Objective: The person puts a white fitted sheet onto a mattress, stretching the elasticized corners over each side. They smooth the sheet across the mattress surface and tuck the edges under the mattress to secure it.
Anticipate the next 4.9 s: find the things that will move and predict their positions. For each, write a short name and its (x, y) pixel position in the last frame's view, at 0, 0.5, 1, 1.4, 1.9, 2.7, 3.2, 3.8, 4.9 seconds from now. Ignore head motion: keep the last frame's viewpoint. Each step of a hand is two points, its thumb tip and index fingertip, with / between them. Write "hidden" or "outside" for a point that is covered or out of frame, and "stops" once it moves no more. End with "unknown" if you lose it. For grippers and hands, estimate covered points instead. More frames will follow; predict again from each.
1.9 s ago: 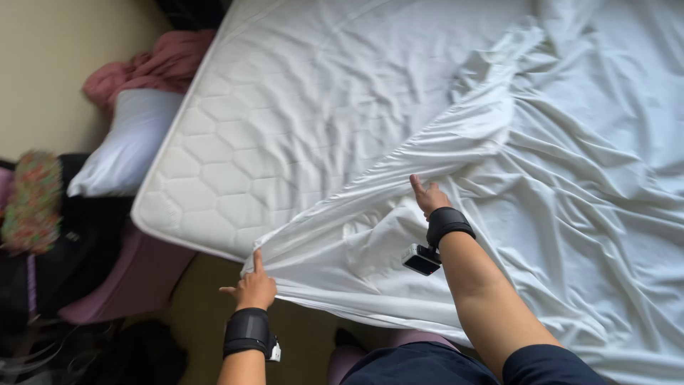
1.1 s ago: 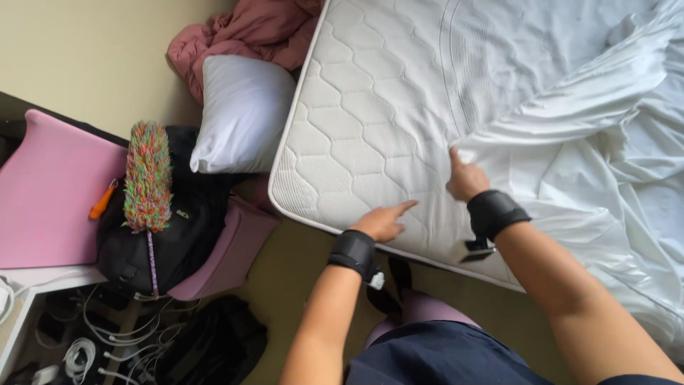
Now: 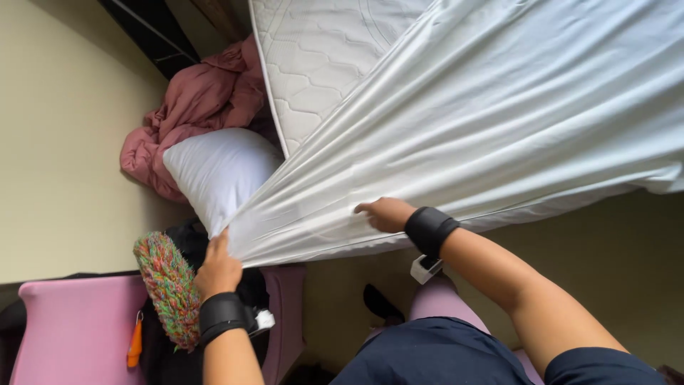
white fitted sheet: (502, 118) (462, 122) (489, 144) (486, 165) (508, 157) (481, 124) (463, 129) (447, 134) (452, 119)
left hand: (231, 255)/(226, 224) (202, 217)/(199, 184) (240, 213)/(235, 169) (263, 212)/(250, 173) (281, 235)/(277, 196) (267, 248)/(256, 220) (233, 244)/(231, 212) (289, 220)/(287, 201) (299, 236)/(302, 231)
right hand: (371, 221)/(356, 211) (429, 243)/(428, 245) (457, 295)/(439, 261) (462, 303)/(443, 282) (423, 237)/(431, 212) (450, 109)/(445, 115) (399, 238)/(393, 221) (355, 256)/(361, 251) (381, 233)/(380, 229)

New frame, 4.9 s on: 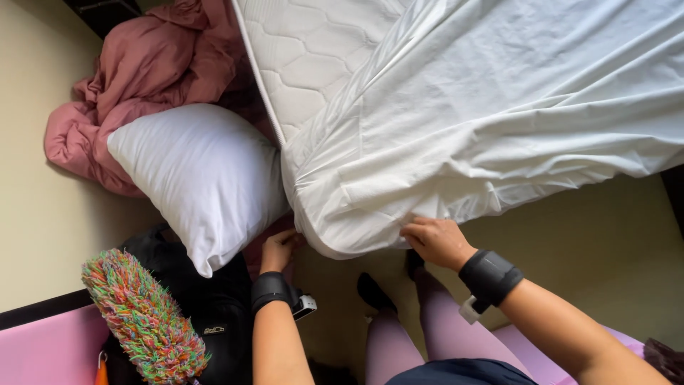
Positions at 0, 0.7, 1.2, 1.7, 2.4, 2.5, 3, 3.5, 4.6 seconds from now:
white fitted sheet: (502, 107) (534, 96) (518, 141) (495, 137) (496, 101) (493, 101) (466, 124) (533, 102) outside
left hand: (295, 239)/(297, 232) (342, 237)/(340, 218) (241, 195)/(241, 190) (246, 204)/(245, 199) (328, 264)/(324, 261) (319, 270)/(315, 270) (309, 302)/(304, 307) (344, 256)/(326, 256) (485, 173)/(478, 178)
right hand: (406, 243)/(403, 237) (379, 253)/(381, 246) (344, 282)/(348, 277) (362, 244)/(365, 245) (350, 195)/(343, 183) (342, 188)/(338, 180) (325, 208)/(330, 194) (360, 201)/(368, 191) (522, 116)/(522, 122)

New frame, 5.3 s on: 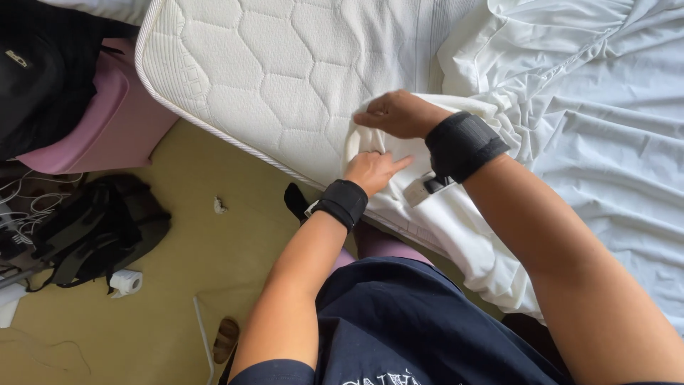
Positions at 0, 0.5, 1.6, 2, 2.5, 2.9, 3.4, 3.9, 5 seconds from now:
white fitted sheet: (588, 139) (576, 157) (602, 181) (592, 191) (593, 183) (603, 194) (621, 198) (650, 203) outside
left hand: (387, 170)/(404, 163) (331, 154)/(337, 155) (322, 113)/(329, 103) (247, 92)/(241, 87) (327, 103)/(330, 99) (505, 113)/(557, 111) (397, 151)/(407, 154) (427, 172)/(433, 173) (477, 165)/(490, 145)
right hand: (357, 119)/(366, 120) (418, 213)/(434, 197) (425, 208)/(438, 188) (394, 201)/(396, 194) (400, 199)/(426, 173) (519, 194)/(513, 186) (497, 200)/(514, 190) (525, 176)/(526, 178) (489, 203)/(511, 174)

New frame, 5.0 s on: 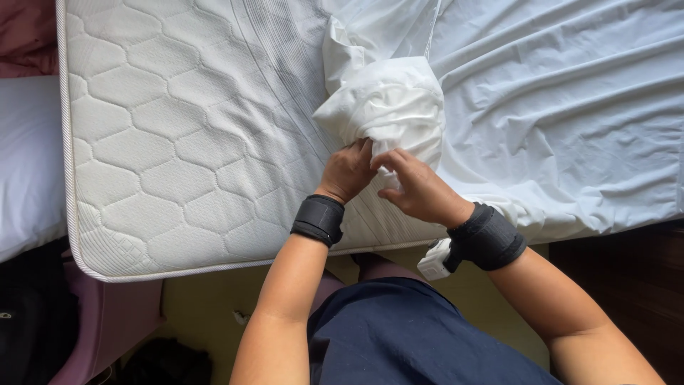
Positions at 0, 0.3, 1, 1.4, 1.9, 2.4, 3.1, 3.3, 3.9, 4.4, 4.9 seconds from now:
white fitted sheet: (524, 112) (525, 113) (511, 120) (427, 122) (283, 165) (218, 180) (186, 178) (188, 174) (198, 171) (254, 175) (260, 192)
left hand: (377, 162)/(371, 143) (385, 174)/(385, 138) (259, 167)/(267, 164) (111, 249)/(84, 215) (86, 267)/(74, 241) (155, 247)/(138, 223) (113, 242)/(117, 231) (93, 242)/(94, 235) (37, 242)/(40, 242) (72, 251)/(77, 250) (71, 270)/(70, 272)
right hand: (381, 195)/(375, 167) (377, 202)/(379, 192) (400, 194)/(393, 186) (351, 233)/(339, 215) (250, 284)/(247, 265) (187, 296)/(188, 285) (162, 240)/(167, 228) (169, 236)/(177, 227) (111, 173)/(115, 165) (250, 230)/(253, 214) (266, 227)/(273, 225)

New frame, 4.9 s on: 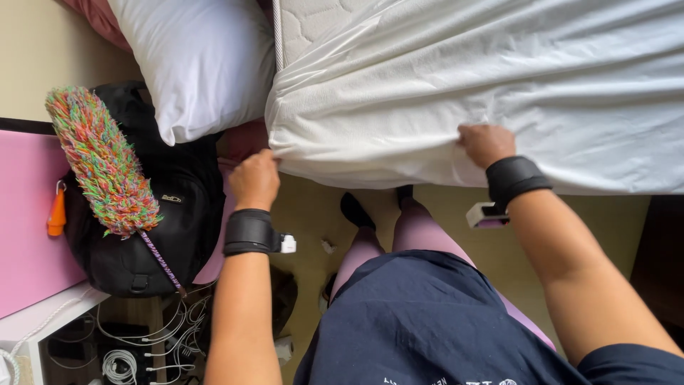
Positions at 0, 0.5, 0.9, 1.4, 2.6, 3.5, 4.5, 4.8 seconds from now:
white fitted sheet: (513, 86) (547, 84) (566, 87) (577, 75) (664, 78) outside outside outside
left hand: (273, 158)/(270, 161) (255, 123)/(252, 124) (314, 159)/(307, 160) (427, 179)/(425, 169) (574, 164)/(574, 166) outside outside outside
right hand: (459, 139)/(464, 139) (474, 103)/(481, 97) (497, 163)/(494, 155) (540, 170)/(547, 157) (670, 225)/(663, 220) outside outside outside

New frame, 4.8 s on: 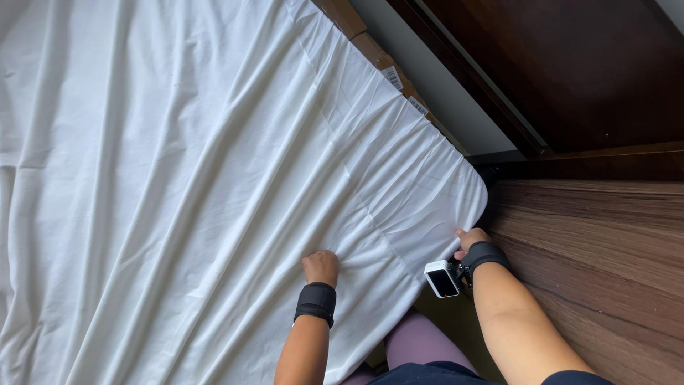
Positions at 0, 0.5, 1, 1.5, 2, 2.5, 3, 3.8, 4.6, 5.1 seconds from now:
white fitted sheet: (203, 182) (198, 180) (195, 188) (204, 180) (194, 177) (165, 251) (153, 305) (172, 227) (201, 177) (226, 208)
left hand: (324, 262)/(326, 264) (336, 244)/(336, 250) (332, 230)/(330, 233) (337, 191)/(336, 196) (368, 241)/(368, 245) (337, 336)/(328, 336) (304, 366)/(300, 360) (291, 279)/(289, 275) (302, 249)/(304, 245) (352, 319)/(342, 321)
right hand: (458, 230)/(464, 237) (505, 177)/(506, 181) (540, 128)/(540, 138) (481, 164)/(477, 168) (410, 211)/(422, 198) (413, 224)/(422, 218) (424, 234)/(423, 216) (477, 191)/(463, 178) (502, 206)/(492, 196) (487, 209)/(483, 205)

